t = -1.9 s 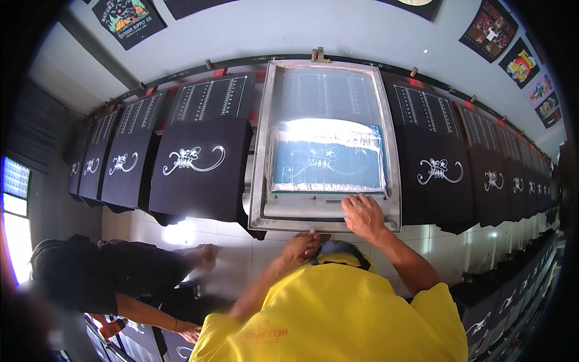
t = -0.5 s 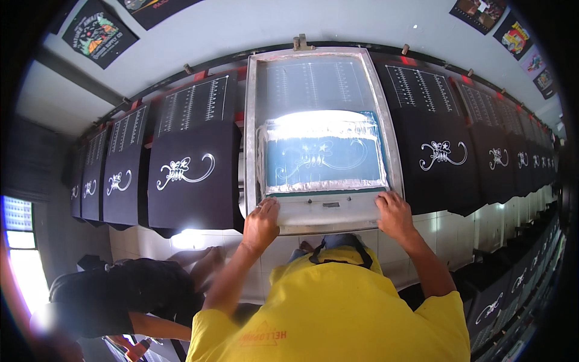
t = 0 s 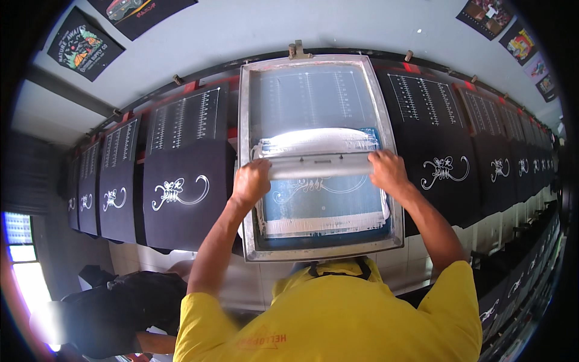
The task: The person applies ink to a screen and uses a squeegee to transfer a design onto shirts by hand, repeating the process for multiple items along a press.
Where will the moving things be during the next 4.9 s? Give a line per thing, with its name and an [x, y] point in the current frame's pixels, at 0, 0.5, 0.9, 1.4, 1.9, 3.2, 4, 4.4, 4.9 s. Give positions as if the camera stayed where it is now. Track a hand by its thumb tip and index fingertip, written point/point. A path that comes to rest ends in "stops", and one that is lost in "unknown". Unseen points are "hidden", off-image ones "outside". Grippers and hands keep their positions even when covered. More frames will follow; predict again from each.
metal screen printing frame: [317, 152] [317, 152] [317, 152] [317, 152] [317, 152] [317, 152] [318, 153] [317, 148] [358, 141]
aluminium squeegee with green blade: [319, 166] [320, 174] [325, 230] [320, 177] [316, 149] [322, 241] [321, 241] [317, 237] [368, 238]
left hand: [262, 175]/[268, 168] [259, 184]/[265, 176] [266, 238]/[273, 226] [262, 184]/[268, 175] [256, 159]/[262, 153] [251, 236]/[242, 222] [240, 220]/[240, 221] [232, 214]/[237, 217] [276, 223]/[281, 228]
right hand: [374, 170]/[372, 161] [379, 179]/[378, 171] [381, 229]/[378, 222] [375, 179]/[374, 171] [374, 152]/[373, 146] [396, 222]/[403, 210] [399, 205]/[399, 198] [395, 196]/[393, 191] [431, 187]/[430, 185]

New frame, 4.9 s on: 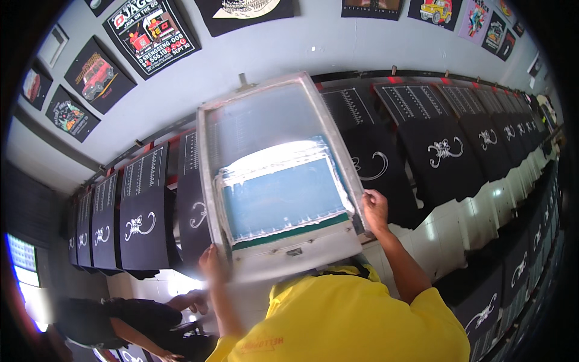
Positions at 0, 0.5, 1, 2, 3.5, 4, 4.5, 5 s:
metal screen printing frame: [275, 168] [347, 160] [346, 158] [341, 157] [344, 157] [343, 155] stops
aluminium squeegee with green blade: [293, 252] [372, 236] [371, 230] [368, 226] [366, 221] [357, 167] [349, 147] [362, 193]
left hand: [211, 245]/[218, 249] [292, 229]/[291, 230] [294, 224]/[290, 226] [292, 222]/[289, 225] [368, 241]/[378, 243] [368, 239]/[376, 246] [367, 239]/[373, 247] [365, 238]/[370, 246]
right hand: [363, 195]/[362, 193] [425, 190]/[423, 187] [422, 185]/[421, 182] [419, 181]/[417, 179] [389, 225]/[386, 213] [376, 171]/[372, 161] [367, 150]/[364, 140] [383, 195]/[380, 186]

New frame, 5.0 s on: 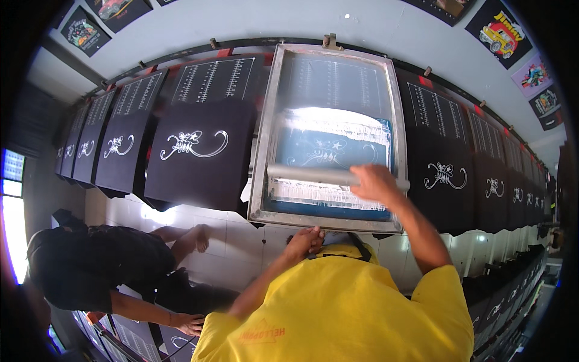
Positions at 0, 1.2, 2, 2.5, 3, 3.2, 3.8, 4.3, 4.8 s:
aluminium squeegee with green blade: [333, 177] [329, 197] [334, 199] [333, 202] [336, 137] [338, 132] [331, 208] [332, 170] [338, 125]
left hand: [319, 226]/[322, 236] [319, 222]/[320, 234] [279, 203]/[286, 192] [281, 195]/[288, 185] [284, 133]/[292, 126] [285, 129]/[291, 125] [276, 203]/[285, 194] [281, 159]/[287, 152] [283, 124]/[288, 121]
right hand: [355, 189]/[356, 178] [352, 211]/[351, 198] [387, 214]/[387, 202] [387, 207]/[385, 198] [387, 146]/[386, 140] [388, 142]/[389, 137] [387, 215]/[386, 207] [387, 174]/[384, 166] [389, 136]/[388, 132]

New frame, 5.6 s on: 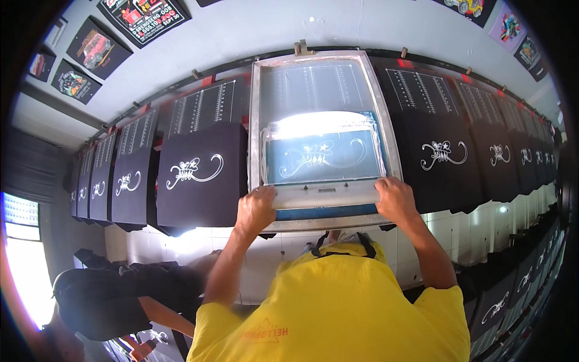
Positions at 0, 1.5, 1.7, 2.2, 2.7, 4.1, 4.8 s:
metal screen printing frame: [320, 136] [324, 133] [325, 131] [323, 131] [353, 128] [440, 138] [448, 136]
aluminium squeegee with green blade: [324, 194] [325, 220] [325, 220] [326, 217] [346, 219] [415, 204] [412, 206]
left hand: [266, 201]/[273, 191] [248, 195]/[247, 196] [249, 193]/[247, 193] [246, 192]/[245, 195] [264, 196]/[263, 201] [361, 187]/[356, 185] [357, 190]/[352, 188]
right hand: [382, 193]/[380, 187] [404, 187]/[404, 178] [405, 186]/[404, 175] [404, 183]/[403, 174] [421, 181]/[419, 172] [463, 176]/[462, 170] [461, 178]/[460, 173]

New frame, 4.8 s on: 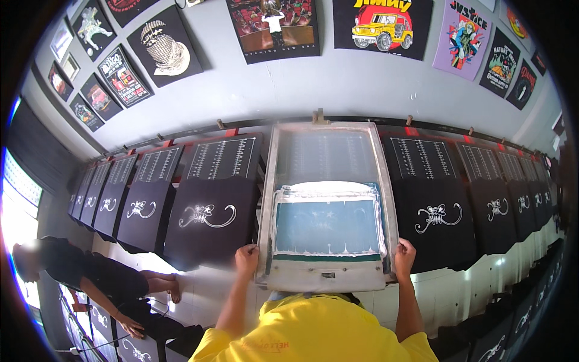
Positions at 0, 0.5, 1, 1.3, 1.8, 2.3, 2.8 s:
metal screen printing frame: [327, 200] [329, 204] [319, 215] stops
aluminium squeegee with green blade: [327, 274] [331, 276] [337, 267] [340, 256] [331, 240] [327, 279] [323, 220]
left hand: [257, 249]/[256, 247] [261, 249]/[260, 248] [290, 273]/[286, 259] [290, 271]/[300, 254] [280, 245]/[288, 237] [273, 282]/[281, 271] [273, 222]/[279, 216]
right hand: [399, 247]/[399, 241] [402, 245]/[401, 242] [385, 271]/[387, 256] [385, 271]/[380, 254] [379, 247]/[381, 239] [379, 279]/[376, 274] [371, 223]/[371, 219]

